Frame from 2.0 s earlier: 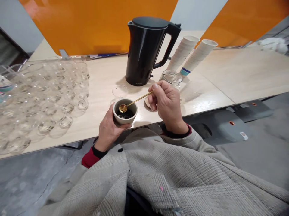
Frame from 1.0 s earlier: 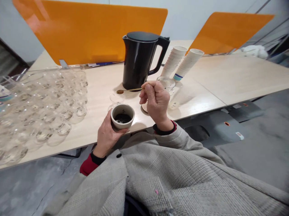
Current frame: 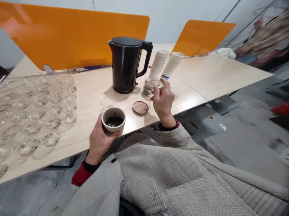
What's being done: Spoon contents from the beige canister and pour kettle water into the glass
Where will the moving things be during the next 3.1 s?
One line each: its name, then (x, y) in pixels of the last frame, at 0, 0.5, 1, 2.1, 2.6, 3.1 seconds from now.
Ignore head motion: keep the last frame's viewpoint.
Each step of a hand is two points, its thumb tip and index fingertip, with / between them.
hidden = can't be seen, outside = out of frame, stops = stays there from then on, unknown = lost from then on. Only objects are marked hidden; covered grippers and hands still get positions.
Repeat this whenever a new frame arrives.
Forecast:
beige canister: (113, 121) (114, 122) (114, 123) (118, 105) (100, 89) (101, 93)
round wooden lid: (140, 108) (136, 109) (122, 117) (120, 99) (98, 81) (97, 85)
long gold spoon: (157, 90) (163, 86) stops
left hand: (119, 130)/(104, 112) (121, 130)/(104, 112) (123, 132)/(106, 113) (107, 126)/(99, 114) stops
right hand: (155, 87)/(156, 79) (133, 112)/(134, 102) (118, 123)/(115, 101) (116, 107)/(113, 81) (96, 88)/(95, 76) (95, 92)/(94, 78)

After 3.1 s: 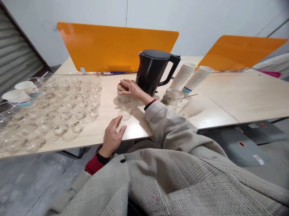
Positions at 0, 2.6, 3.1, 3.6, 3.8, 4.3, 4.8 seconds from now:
black electric kettle: (151, 72) (150, 77) (157, 83) (168, 94) (176, 100) (182, 110) (176, 115)
left hand: (125, 126)/(124, 117) (130, 118)/(118, 104) (132, 123)/(127, 112) (156, 126)/(148, 106) (161, 126)/(147, 103) (183, 142)/(155, 113) (184, 140)/(158, 118)
right hand: (119, 93)/(120, 81) (174, 64)/(169, 69) unknown

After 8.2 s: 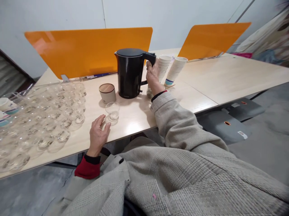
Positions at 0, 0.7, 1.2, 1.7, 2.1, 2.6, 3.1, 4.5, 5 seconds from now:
right hand: (142, 60)/(143, 55) (131, 99)/(134, 89) (122, 119)/(124, 108) stops

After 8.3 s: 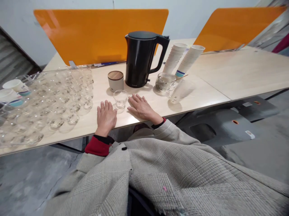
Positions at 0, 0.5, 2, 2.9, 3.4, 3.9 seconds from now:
long gold spoon: (177, 79) (177, 79) (128, 92) (124, 97) (151, 68) (169, 81)
right hand: (127, 108)/(129, 98) (178, 71)/(183, 69) (132, 86)/(130, 91) (128, 90)/(126, 95) (167, 61)/(158, 63) (169, 68)/(169, 76)

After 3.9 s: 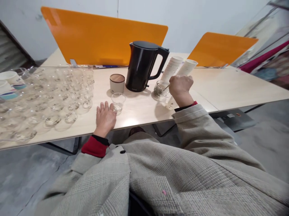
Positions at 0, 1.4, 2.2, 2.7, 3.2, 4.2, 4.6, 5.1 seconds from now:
left hand: (114, 111)/(112, 104) (112, 111)/(108, 104) (113, 111)/(108, 104) (113, 111)/(108, 104) (112, 111)/(108, 104) (113, 111)/(110, 105) (118, 112)/(109, 103) (124, 110)/(111, 95)
right hand: (168, 76)/(168, 83) (125, 110)/(129, 100) stops

